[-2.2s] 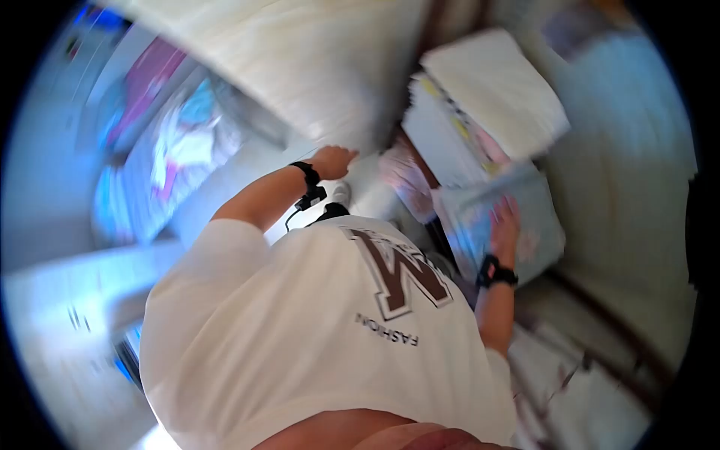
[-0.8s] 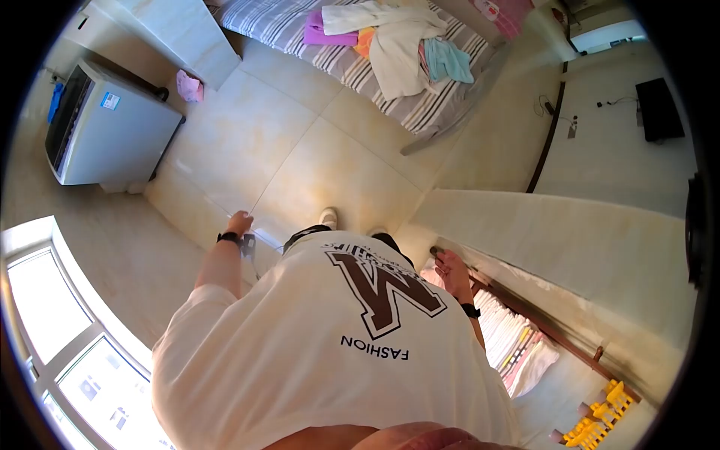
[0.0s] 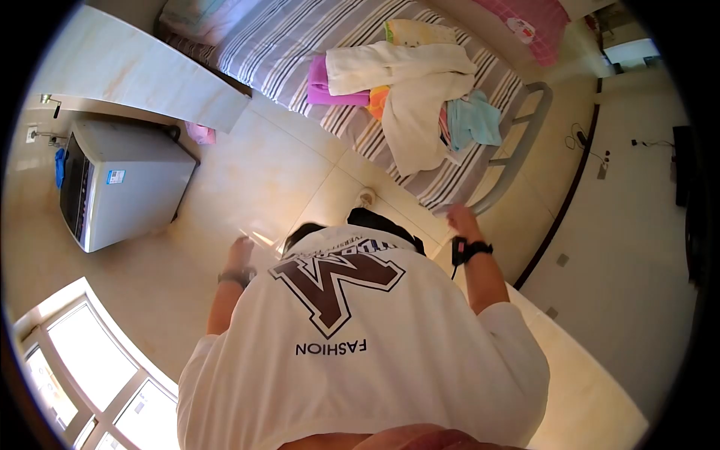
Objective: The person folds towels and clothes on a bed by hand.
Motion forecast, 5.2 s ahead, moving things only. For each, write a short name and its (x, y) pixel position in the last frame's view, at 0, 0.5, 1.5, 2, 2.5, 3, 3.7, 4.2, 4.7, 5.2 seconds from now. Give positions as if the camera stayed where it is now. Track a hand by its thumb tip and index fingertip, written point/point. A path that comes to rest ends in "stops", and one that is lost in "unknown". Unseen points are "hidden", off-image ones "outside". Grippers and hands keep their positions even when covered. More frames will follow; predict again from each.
large cream-white towel: (388, 65) (388, 65) (386, 49) (373, 11) (371, 15) outside outside outside (383, 16) outside
left hand: (252, 243)/(247, 236) (261, 154)/(257, 150) (337, 20)/(338, 23) outside/(323, 4) outside outside outside outside outside unknown
right hand: (449, 209)/(449, 210) (451, 170)/(451, 168) (396, 115)/(399, 122) (398, 72)/(399, 75) (361, 47)/(377, 34) (388, 46)/(406, 50) (345, 3)/outside outside (501, 77)/(499, 73) (460, 95)/(472, 97)

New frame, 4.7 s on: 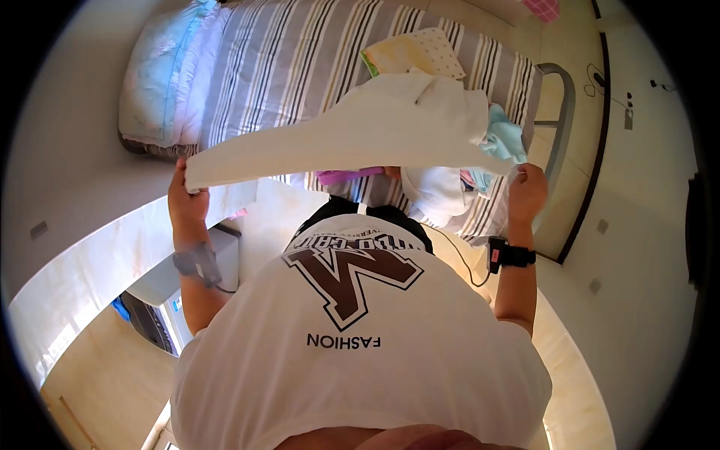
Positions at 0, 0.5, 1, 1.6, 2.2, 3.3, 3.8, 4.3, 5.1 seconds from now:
large cream-white towel: (366, 135) (219, 136) (258, 134) (260, 132) (262, 127) (251, 131) (272, 120) (301, 119) (280, 129)
white towel: (436, 186) (436, 186) (453, 131) (484, 126) (533, 67) hidden (503, 86) stops
purple towel: (347, 175) (347, 175) (347, 175) (347, 175) (347, 175) (309, 55) (454, 76) (449, 114) (613, 128)
lavender patterned towel: (414, 107) (414, 107) (414, 107) (414, 107) (414, 107) (414, 107) (414, 107) (452, 118) (536, 154)
left hand: (181, 169)/(182, 158) (72, 223)/(73, 207) (164, 181)/(169, 174) (179, 186)/(177, 174) (209, 171)/(209, 159) (210, 179)/(212, 171) (220, 163)/(225, 156) (265, 161)/(270, 155) (236, 164)/(239, 155)
right hand: (525, 174)/(523, 169) (477, 159)/(490, 148) (481, 109)/(492, 117) (478, 174)/(487, 164) (574, 102)/(590, 98) (445, 18)/(435, 5) (494, 137)/(493, 133) (447, 170)/(454, 166) unknown

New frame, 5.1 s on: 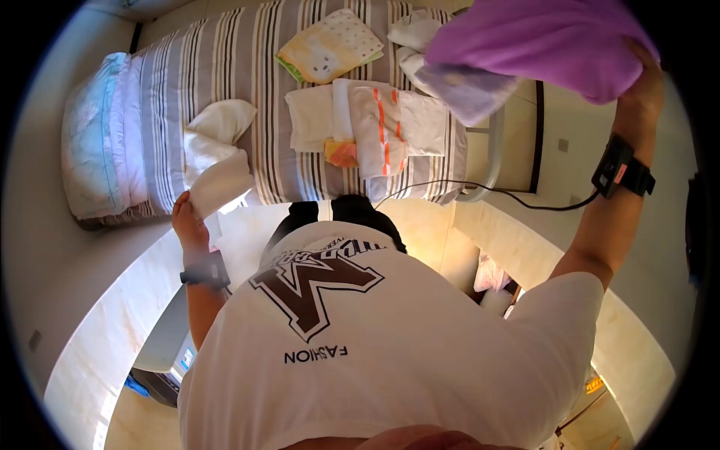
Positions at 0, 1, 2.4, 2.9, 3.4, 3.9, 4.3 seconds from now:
large cream-white towel: (218, 155) (218, 153) (197, 163) (198, 167) (202, 169) (211, 169) (243, 166)
purple towel: (540, 43) (373, 44) stops
lavender patterned towel: (470, 90) hidden (359, 78) stops
yellow-orange patterned cloth: (341, 153) (341, 153) (435, 117) (436, 161) (390, 181) stops
beige towel with orange stripes: (379, 129) (379, 129) (419, 159) (478, 166) (445, 167) stops
small cream towel: (311, 117) (311, 117) (519, 67) (477, 125) (537, 127) (531, 141) (451, 123)
thin white towel: (342, 107) (342, 107) (450, 23) (418, 61) (447, 78) (428, 128) (428, 128)
left hand: (188, 204)/(188, 194) (199, 202)/(200, 192) (177, 213)/(176, 204) (173, 210)/(172, 201) (176, 206)/(177, 197) (181, 210)/(183, 205) (242, 178)/(229, 153)

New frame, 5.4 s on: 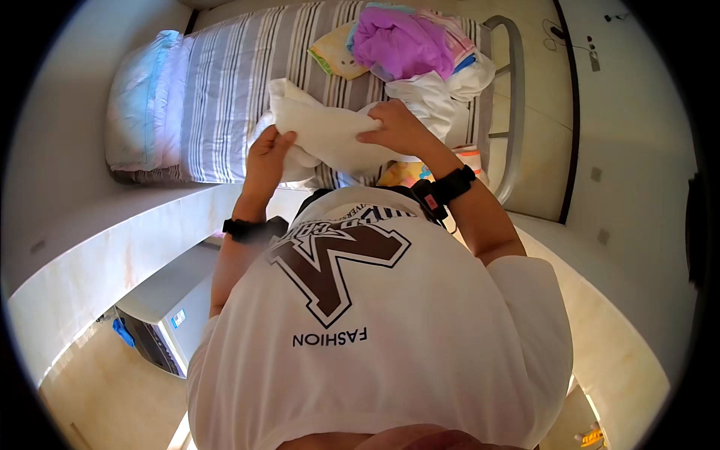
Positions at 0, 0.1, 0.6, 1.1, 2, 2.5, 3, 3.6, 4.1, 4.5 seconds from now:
large cream-white towel: (281, 157) (292, 151) (267, 132) (292, 130) (274, 128) (255, 130) (249, 151) (272, 151) (298, 132) (310, 116)
small cream towel: (332, 129) (344, 115) (329, 96) (351, 108) stops
thin white towel: (425, 101) (425, 101) (425, 101) (425, 101) (425, 101) (425, 101) (425, 101) (425, 101) (425, 101) (418, 81)
left hand: (293, 135)/(296, 128) (275, 137)/(274, 128) (320, 131)/(309, 117) (260, 127)/(260, 120) (204, 132)/(208, 125) (165, 157)/(172, 146) (172, 185)/(175, 174) (183, 187)/(187, 176) (221, 158)/(226, 154) (242, 142)/(247, 138)
right hand: (369, 137)/(365, 112) (364, 111)/(363, 114) (327, 107)/(309, 97) (419, 102)/(414, 92) (451, 151)/(453, 149) (406, 122)/(406, 118) (430, 146)/(432, 142) (434, 148)/(436, 143) (434, 130)/(449, 130) (401, 122)/(398, 118)

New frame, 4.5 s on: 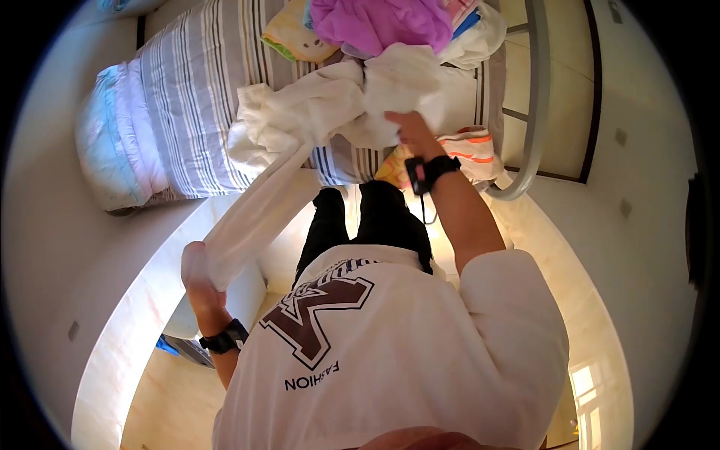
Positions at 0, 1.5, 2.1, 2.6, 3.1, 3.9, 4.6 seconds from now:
large cream-white towel: (264, 180) (268, 163) (286, 157) (283, 157) (288, 154) (306, 155) (280, 169)
yellow-orange patterned cloth: (394, 166) (394, 166) (394, 166) (394, 166) (394, 166) (394, 166) (425, 139)
beige towel with orange stripes: (472, 153) (472, 153) (472, 153) (472, 153) (472, 153) (469, 97) (476, 104)
small cream towel: (332, 99) (322, 56) (341, 62) stops
thin white towel: (399, 90) (375, 12) (352, 35) stops
off-white cloth: (457, 99) (457, 99) (457, 99) (588, 69) (154, 317) stops
left hand: (201, 252)/(204, 244) (222, 234)/(225, 230) (236, 219)/(240, 215) (235, 220)/(240, 214) (244, 219)/(250, 214) (261, 197)/(265, 194) (223, 222)/(229, 214)
right hand: (387, 128)/(384, 118) (393, 18)/(391, 3) (421, 125)/(418, 128) (487, 44)/(500, 30) (431, 125)/(440, 104) (486, 108)/(494, 102) (468, 153)/(457, 136)

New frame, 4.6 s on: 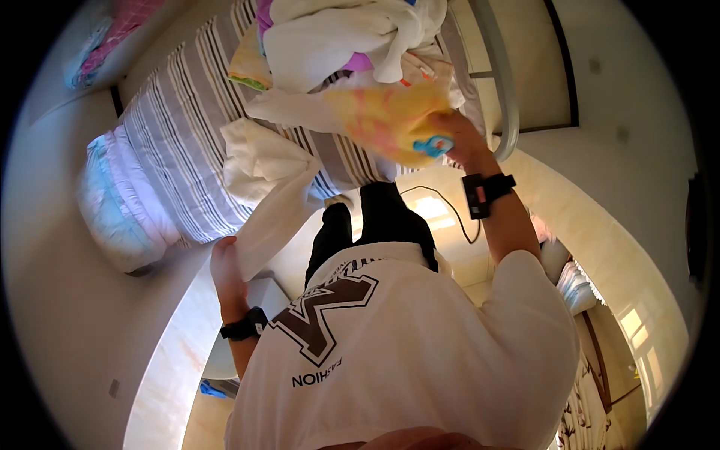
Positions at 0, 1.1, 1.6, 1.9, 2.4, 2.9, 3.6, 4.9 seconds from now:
large cream-white towel: (270, 186) (206, 339) (193, 356) (196, 358) (194, 358) (196, 355) (148, 370) (195, 364)
left hand: (229, 246)/(234, 238) (182, 341)/(165, 329) (178, 361)/(165, 360) (176, 358)/(174, 355) (174, 356)/(174, 354) (177, 350)/(174, 347) (149, 348)/(138, 344) (194, 312)/(189, 307)
right hand: (433, 116)/(420, 106) (191, 332)/(171, 312) (180, 347)/(173, 337) (181, 356)/(178, 339) (167, 349)/(170, 344) (175, 349)/(170, 342) (141, 401)/(122, 401) outside

